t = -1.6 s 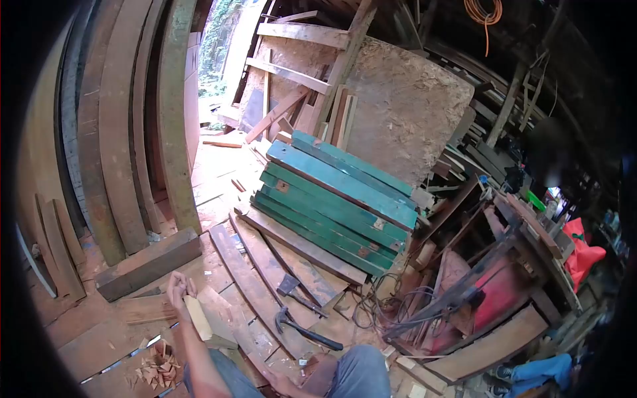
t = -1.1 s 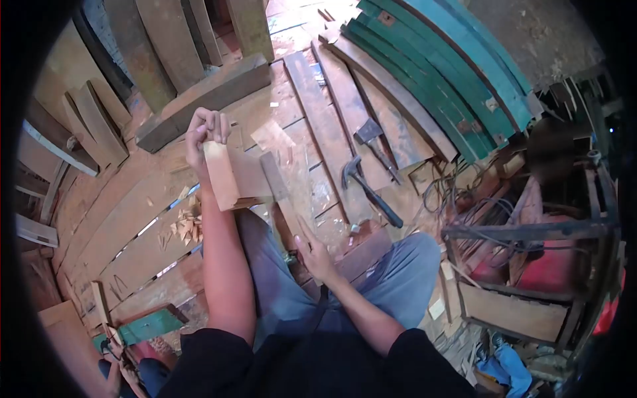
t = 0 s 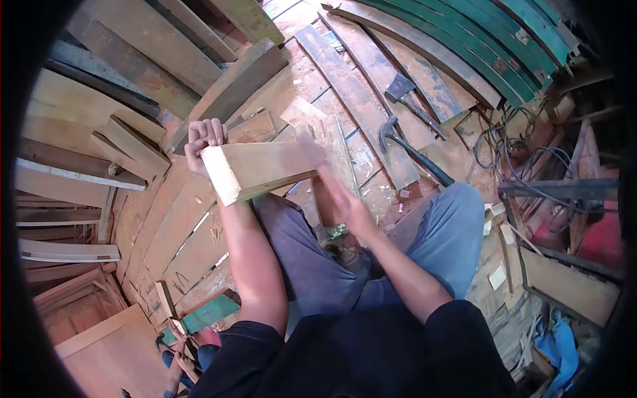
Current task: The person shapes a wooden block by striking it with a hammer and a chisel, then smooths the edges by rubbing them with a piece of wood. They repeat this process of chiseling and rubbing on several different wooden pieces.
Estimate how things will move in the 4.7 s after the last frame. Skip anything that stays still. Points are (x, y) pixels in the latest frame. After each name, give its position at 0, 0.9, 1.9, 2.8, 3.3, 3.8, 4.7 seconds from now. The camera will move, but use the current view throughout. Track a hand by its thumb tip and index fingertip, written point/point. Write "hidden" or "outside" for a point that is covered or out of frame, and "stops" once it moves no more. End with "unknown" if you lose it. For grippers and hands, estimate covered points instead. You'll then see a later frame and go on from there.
pale wooden block: (254, 167) (252, 160) (247, 164) (255, 163) (274, 158) (265, 161) (255, 150)
wooden sanding stick: (329, 181) (314, 174) (290, 178) (315, 190) (340, 175) (332, 200) (331, 182)
left hand: (199, 137)/(204, 134) (215, 121)/(217, 121) (212, 128)/(208, 127) (213, 131)/(210, 123) (256, 114)/(253, 107) (240, 119)/(249, 123) (233, 129)/(234, 113)
right hand: (336, 196)/(337, 177) (325, 200)/(326, 181) (314, 211)/(313, 184) (325, 212)/(327, 184) (339, 193)/(342, 181) (334, 191)/(328, 194) (334, 197)/(331, 207)

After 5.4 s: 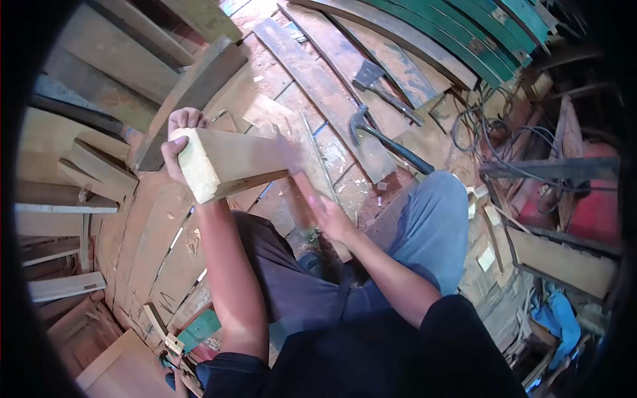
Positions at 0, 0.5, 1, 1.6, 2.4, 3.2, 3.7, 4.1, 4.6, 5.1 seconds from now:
pale wooden block: (229, 162) (238, 153) (238, 162) (242, 164) (248, 156) (248, 160) (244, 160) (238, 159) (228, 158) (240, 153)
wooden sanding stick: (310, 194) (294, 176) (308, 187) (298, 188) (294, 179) (293, 179) (283, 180) (290, 185) (289, 182) (301, 183)
left hand: (180, 140)/(186, 124) (193, 124)/(200, 113) (174, 138)/(185, 121) (173, 145)/(185, 126) (198, 117)/(202, 107) (191, 133)/(197, 117) (195, 131)/(197, 123) (187, 133)/(190, 121) (187, 129)/(190, 116) (197, 121)/(200, 108)
right hand: (307, 198)/(306, 196) (307, 198)/(306, 197) (312, 195)/(316, 202) (304, 206)/(307, 212) (304, 199)/(307, 203) (307, 200)/(308, 209) (301, 204)/(301, 206) (296, 207)/(298, 207) (295, 204)/(295, 201) (306, 199)/(307, 206)

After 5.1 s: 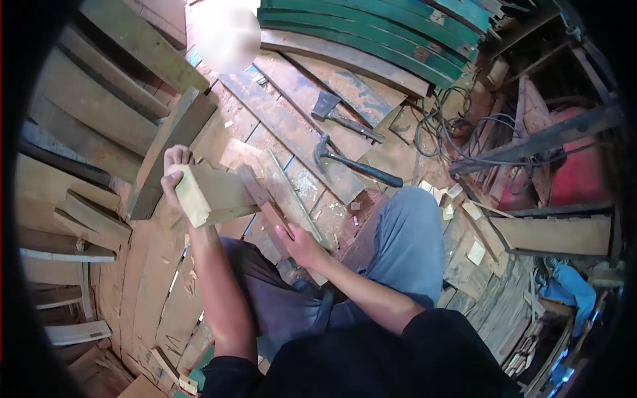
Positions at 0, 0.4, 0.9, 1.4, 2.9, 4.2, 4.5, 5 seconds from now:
wooden sanding stick: (273, 214) (270, 218) (277, 219) (264, 214) (252, 221) (289, 225) (288, 226) (286, 221)
right hand: (279, 227)/(283, 234) (273, 230)/(280, 234) (279, 230)/(284, 237) (277, 235)/(273, 239) (267, 244)/(267, 241) (285, 229)/(292, 226) (284, 231)/(286, 235) (283, 228)/(291, 229)

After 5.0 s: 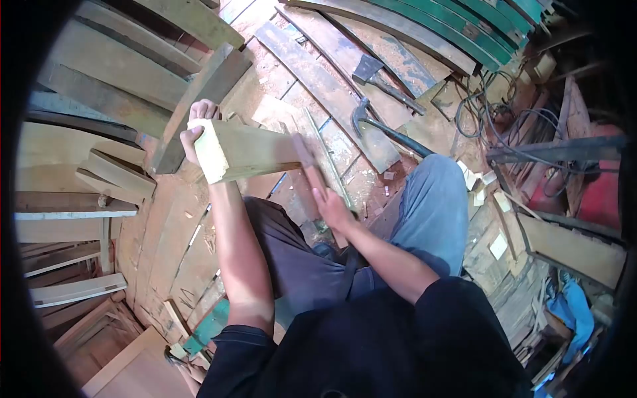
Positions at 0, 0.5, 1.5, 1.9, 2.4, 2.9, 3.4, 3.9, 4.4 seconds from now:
pale wooden block: (244, 150) (244, 154) (259, 152) (249, 148) (241, 161) (236, 168) (237, 162) (243, 145) (234, 138)
wooden sanding stick: (317, 183) (305, 182) (321, 190) (303, 176) (313, 183) (312, 184) (309, 183) (285, 177) (278, 173)
left hand: (196, 127)/(201, 115) (191, 136)/(197, 128) (199, 127)/(204, 119) (203, 120)/(204, 113) (175, 149)/(183, 138) (172, 160)/(179, 152) (175, 149)/(186, 142) (200, 115)/(216, 109) (199, 116)/(216, 110)
right hand: (313, 190)/(321, 192) (307, 192)/(315, 197) (318, 189)/(322, 203) (311, 186)/(316, 189) (309, 186)/(315, 193) (311, 188)/(320, 193) (305, 190)/(315, 196) (300, 205)/(310, 202) (294, 201)/(298, 195)

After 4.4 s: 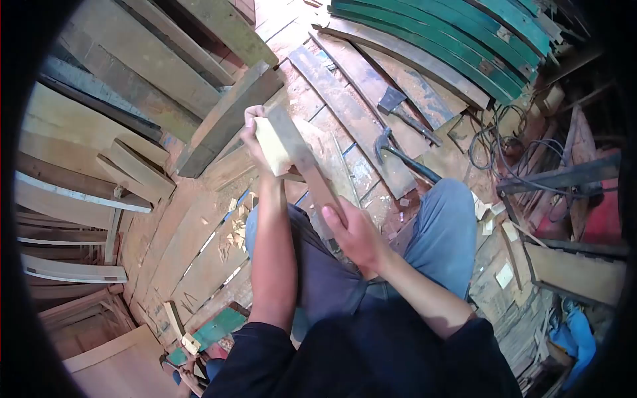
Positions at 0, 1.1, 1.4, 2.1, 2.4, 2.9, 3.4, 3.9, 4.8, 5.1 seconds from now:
pale wooden block: (278, 146) (292, 138) (306, 162) (314, 131) (332, 157) (310, 146) (276, 154) (266, 158) stops
wooden sanding stick: (315, 182) (335, 193) (323, 154) (351, 187) (339, 143) (327, 140) (288, 158) (297, 187) (316, 212) (326, 214)
left hand: (249, 120)/(264, 118) (256, 107)/(300, 122) (279, 103)/(315, 118) (286, 100)/(322, 123) (303, 105)/(330, 118) (285, 107)/(317, 124) (251, 118)/(272, 117) (225, 124)/(243, 130) (244, 129)/(247, 115) (219, 135)/(235, 123)
right hand: (327, 208)/(329, 205) (393, 234)/(373, 205) (390, 188)/(364, 154) (400, 239)/(386, 209) (394, 181)/(372, 147) (332, 173)/(339, 148) (307, 189)/(322, 151) (315, 198)/(326, 164) (325, 212)/(327, 189) (328, 210)/(329, 188)

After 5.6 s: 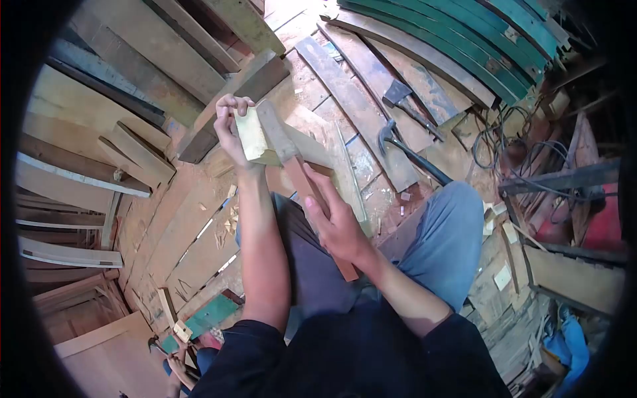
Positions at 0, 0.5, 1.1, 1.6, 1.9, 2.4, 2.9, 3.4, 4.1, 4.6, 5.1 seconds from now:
pale wooden block: (265, 139) (277, 143) (289, 138) (275, 135) (269, 140) (282, 140) (268, 137) (265, 144) (262, 145) (262, 142) (267, 142)
wooden sanding stick: (307, 189) (335, 192) (341, 186) (321, 179) (324, 187) (339, 167) (380, 177) stops
left hand: (222, 110)/(235, 104) (223, 110)/(235, 102) (263, 114)/(250, 87) (249, 115)/(229, 96) (239, 120)/(217, 103) (250, 118)/(227, 101) (240, 122)/(221, 106) (234, 129)/(217, 113) (227, 131)/(211, 116) (231, 126)/(214, 111) (232, 129)/(215, 112)
right hand: (311, 205)/(312, 174) (327, 191)/(331, 168) (333, 192)/(336, 169) (318, 200)/(318, 168) (319, 199)/(319, 170) (337, 181)/(347, 163) (270, 155)/(273, 128) (306, 152)/(310, 141) (287, 170)/(293, 144) (279, 151)/(284, 130) (311, 151)/(317, 145)

